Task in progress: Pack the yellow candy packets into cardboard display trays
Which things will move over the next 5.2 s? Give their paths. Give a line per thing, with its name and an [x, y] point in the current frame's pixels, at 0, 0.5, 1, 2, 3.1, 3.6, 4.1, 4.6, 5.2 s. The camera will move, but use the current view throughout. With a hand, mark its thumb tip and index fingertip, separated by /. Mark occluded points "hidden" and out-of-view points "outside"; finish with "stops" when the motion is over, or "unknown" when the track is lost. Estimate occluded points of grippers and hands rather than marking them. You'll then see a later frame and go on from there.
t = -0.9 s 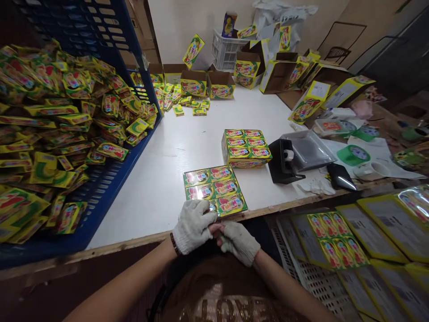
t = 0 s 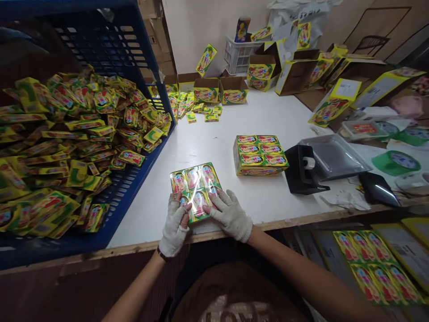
filled candy display tray: [196, 191] [199, 185] [211, 177] [214, 180] hidden [178, 157] stops
filled candy display tray: [260, 155] [260, 155] [260, 155] [260, 155] [250, 163] [253, 194] [252, 194] [254, 194] [256, 194]
clear plastic cover: hidden hidden hidden hidden hidden [344, 143] [335, 148] [339, 146] [258, 168]
left hand: [186, 212]/[192, 201] [195, 218]/[205, 209] [212, 209]/[218, 204] [221, 207]/[222, 204] unknown
right hand: [214, 215]/[202, 208] [322, 181]/[317, 177] [324, 191]/[322, 195] [226, 203]/[227, 211] [251, 144]/[252, 144] [315, 153]/[310, 154] [320, 154]/[320, 157] [344, 145]/[335, 144] [275, 155]/[273, 153]

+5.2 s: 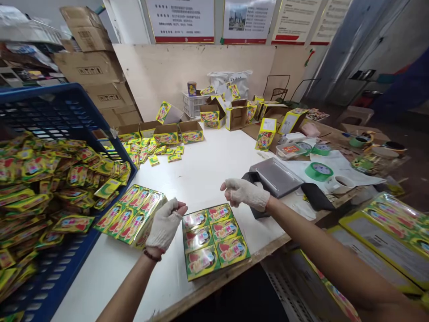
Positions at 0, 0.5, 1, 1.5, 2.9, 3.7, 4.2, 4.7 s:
filled candy display tray: [214, 239] [216, 239] [215, 240] [212, 237] [213, 238] [214, 230] [215, 207] [216, 209]
clear plastic cover: [206, 213] [215, 237] [215, 238] [214, 234] [215, 235] [216, 227] [217, 205] [216, 208]
left hand: [186, 203]/[185, 208] [190, 214]/[191, 219] [229, 221]/[233, 209] [243, 239]/[236, 212] [239, 229]/[235, 212] [213, 264]/[224, 253] [217, 234]/[224, 233] [214, 236]/[220, 230]
right hand: [222, 194]/[222, 191] [226, 202]/[225, 206] [234, 218]/[229, 215] [267, 228]/[263, 227] [241, 228]/[249, 230] [274, 201]/[273, 206] [276, 218]/[276, 225] [227, 234]/[231, 245]

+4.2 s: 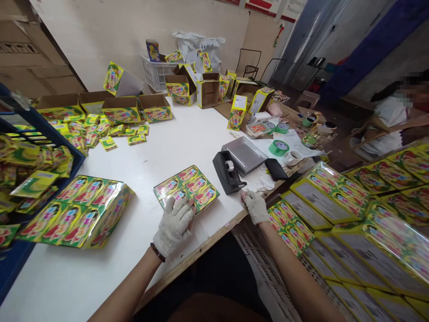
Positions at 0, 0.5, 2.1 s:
filled candy display tray: [186, 191] [186, 194] [186, 200]
clear plastic cover: [186, 190] [186, 192] [186, 199]
left hand: [188, 218]/[196, 215] [186, 221]/[191, 214] [176, 235]/[180, 239]
right hand: [243, 193]/[244, 199] [198, 217]/[203, 226] [245, 186]/[245, 190]

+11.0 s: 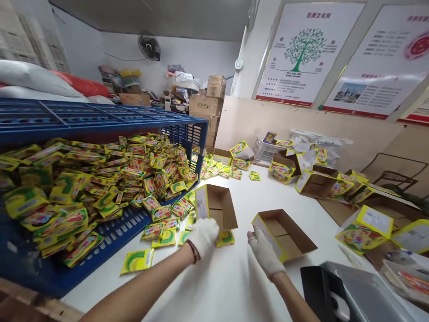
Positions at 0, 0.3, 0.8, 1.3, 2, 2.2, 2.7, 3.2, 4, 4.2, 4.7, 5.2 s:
open cardboard display tray: [216, 207] [249, 296] outside [251, 304] stops
bunch of yellow candy packets: [225, 238] [228, 252] [234, 273] [212, 290] outside [169, 314] outside outside outside [163, 319] outside [179, 309]
yellow candy packet: [186, 238] [186, 238] [186, 238] [186, 238] [168, 305] hidden hidden hidden hidden hidden hidden hidden
yellow candy packet: [152, 231] [152, 231] [152, 231] [152, 231] [152, 231] [152, 231] [151, 238] [169, 306] hidden hidden hidden hidden
yellow candy packet: [137, 260] [137, 260] [137, 260] [137, 260] [137, 260] [137, 260] [137, 260] [137, 260] [161, 298] hidden hidden hidden
yellow candy packet: [164, 239] [164, 239] [164, 239] [164, 239] [164, 239] [164, 239] [164, 239] [164, 239] [164, 239] [145, 246] [159, 293] [162, 266]
left hand: [212, 231]/[214, 234] [213, 294]/[218, 289] [222, 273]/[232, 258] unknown
right hand: [248, 231]/[248, 224] [256, 258]/[254, 236] outside/[289, 308] [221, 301]/[218, 284] [181, 321]/[175, 316] [183, 318]/[171, 300] outside/[168, 310] outside/[172, 315] outside/[162, 310] outside/[159, 301] outside/[173, 284] [176, 310]/[180, 291]

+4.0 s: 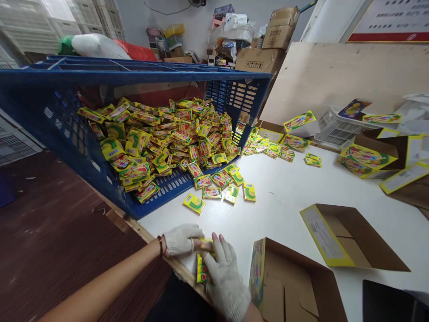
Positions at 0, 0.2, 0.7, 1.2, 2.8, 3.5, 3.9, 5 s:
open cardboard display tray: [295, 284] [295, 284] [295, 284] [295, 284] [297, 305] [287, 301] [287, 302] [272, 275]
bunch of yellow candy packets: [204, 267] [203, 259] [207, 262] [219, 258] [287, 290] [268, 290] [268, 289] [251, 268]
yellow candy packet: [194, 204] [194, 203] [208, 245] [209, 224] hidden hidden hidden hidden
left hand: [202, 239]/[198, 241] [200, 219]/[202, 219] [211, 235]/[205, 243] [202, 223]/[202, 229] outside/[273, 285] outside/[256, 321] outside [214, 199]/[217, 192]
right hand: [209, 273]/[204, 253] [207, 269]/[202, 246] [211, 266]/[214, 239] [216, 259]/[219, 246] [291, 281]/[283, 269] [271, 256]/[265, 254] [268, 255]/[262, 255] [259, 276]/[272, 254]

